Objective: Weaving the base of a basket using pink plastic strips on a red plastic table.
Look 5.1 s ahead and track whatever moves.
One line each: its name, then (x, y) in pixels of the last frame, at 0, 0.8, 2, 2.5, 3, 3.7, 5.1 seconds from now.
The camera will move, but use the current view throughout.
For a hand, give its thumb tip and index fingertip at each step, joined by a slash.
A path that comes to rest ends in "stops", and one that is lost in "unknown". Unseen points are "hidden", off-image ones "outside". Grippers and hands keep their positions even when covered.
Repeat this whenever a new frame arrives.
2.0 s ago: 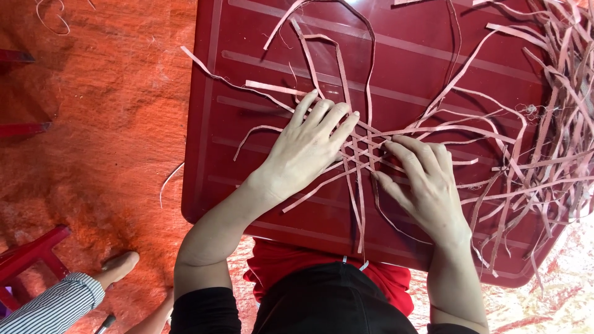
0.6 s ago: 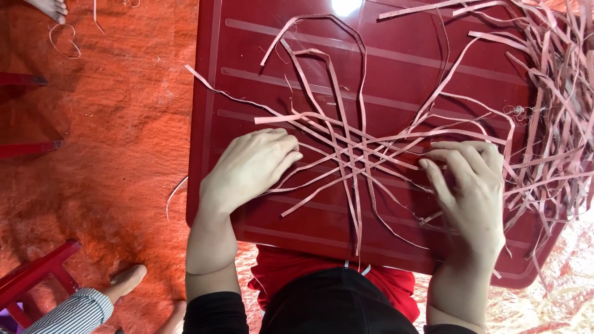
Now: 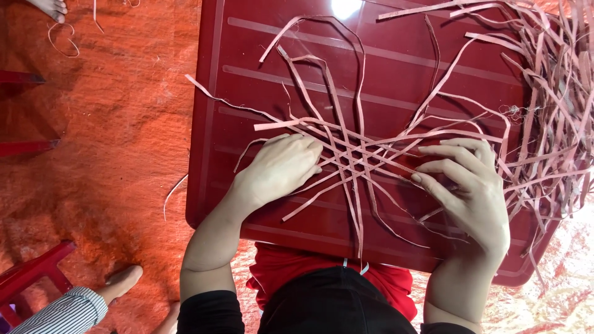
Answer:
woven pink strip basket base: (351, 161) (356, 148) (360, 179) (343, 169) stops
pile of pink plastic strips: (553, 116) (553, 116) (553, 116) (553, 116) (553, 116) (553, 116) (576, 100)
left hand: (319, 171)/(306, 164) (324, 141)/(321, 130) (327, 166)/(341, 161) (292, 137)/(294, 144) (255, 127)/(276, 134) (334, 163)/(347, 153) (339, 173)/(359, 155)
right hand: (415, 177)/(418, 170) (420, 186)/(425, 181) (453, 157)/(447, 146) (546, 147)/(551, 116) unknown

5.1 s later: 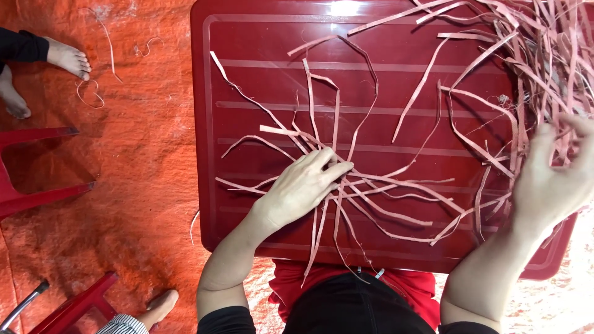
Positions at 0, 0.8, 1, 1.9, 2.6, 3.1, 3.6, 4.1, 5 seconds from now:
woven pink strip basket base: (334, 177) (329, 191) stops
pile of pink plastic strips: (552, 83) (548, 95) (552, 99) (539, 99) (531, 103) (551, 112) stops
pink plastic strip: hidden hidden hidden (528, 121) (576, 105) (407, 217) (369, 177) (503, 98) (480, 71)
left hand: (333, 184)/(349, 165) (339, 189)/(349, 166) (338, 190)/(349, 167) (340, 192)/(348, 170) (339, 192)/(347, 170) (363, 218)/(373, 177) (329, 159)/(347, 141) (345, 179)/(355, 159) (353, 185)/(362, 170)
right hand: (548, 124)/(558, 117) (593, 139)/(574, 145) outside/(582, 193) (582, 142)/(559, 130) (560, 131)/(565, 131) (492, 201)/(505, 210) (414, 191)/(399, 178) (509, 147)/(504, 148) (573, 130)/(576, 127)

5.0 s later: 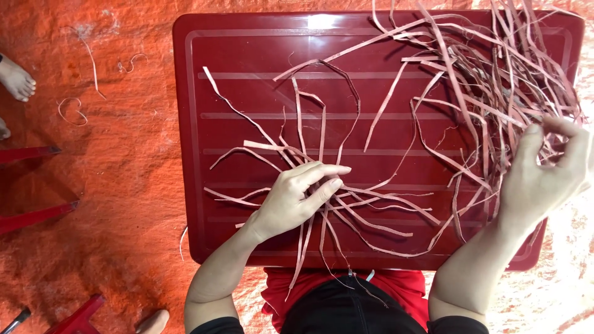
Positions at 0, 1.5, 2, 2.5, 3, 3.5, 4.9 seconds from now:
long pink plastic strip: hidden (347, 169) (303, 162) (297, 141) (314, 154) (340, 125) (385, 178)
left hand: (339, 185)/(348, 170) (316, 207)/(333, 137) (303, 174)/(304, 167) (282, 152)/(285, 149) (280, 158)/(276, 150) (238, 149)/(231, 129) (310, 179)/(300, 166)
right hand: (537, 125)/(540, 122) (418, 172)/(406, 165) (427, 169)/(431, 160) (438, 158)/(442, 142) (442, 150)/(444, 144) (456, 156)/(458, 147) (507, 195)/(487, 168)

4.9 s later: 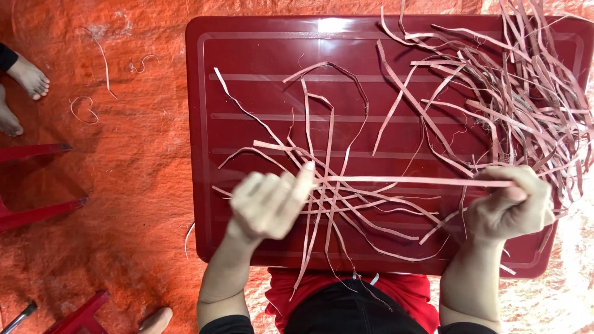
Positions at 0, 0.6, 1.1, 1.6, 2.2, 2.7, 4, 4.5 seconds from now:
long pink plastic strip: (390, 180) (346, 155) (505, 122) hidden hidden hidden hidden hidden
pink plastic strip: hidden hidden hidden (476, 117) (480, 120) (501, 121) (344, 191) (357, 173)
left hand: (316, 179)/(306, 166) (283, 158)/(275, 148) (301, 155)/(291, 147) (299, 144)/(297, 136) (320, 152)/(313, 139) (341, 177)/(340, 170) (315, 191)/(322, 184) (307, 180)/(285, 173)
right hand: (513, 199)/(492, 172) (418, 202)/(428, 218) (557, 162)/(542, 154) (527, 145)/(533, 145) (450, 159)/(459, 153) (506, 162)/(506, 158) (396, 201)/(383, 197) (471, 170)/(463, 165)

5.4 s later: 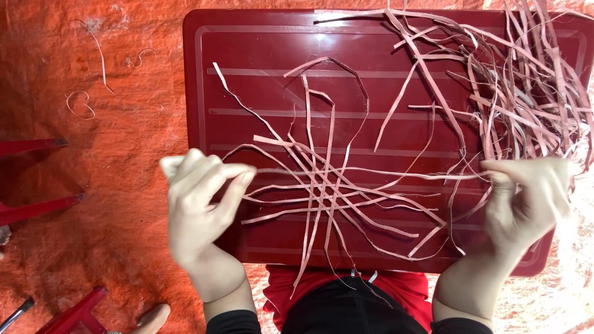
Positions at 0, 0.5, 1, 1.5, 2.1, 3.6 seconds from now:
woven pink strip basket base: (323, 193) (323, 193) (323, 193) (330, 185) stops
pink plastic strip: (362, 171) (332, 180) (336, 174) (334, 158) (336, 164) (336, 164)
left hand: (249, 166)/(249, 177) (241, 173)/(230, 181) (298, 187)/(295, 188) (326, 209)/(329, 178) (333, 198)/(355, 171) (332, 204)/(349, 172)
right hand: (494, 172)/(487, 166) (405, 183)/(415, 193) (399, 175)/(409, 185) (400, 162)/(404, 155) (393, 206)/(398, 199) (390, 221)/(397, 211)

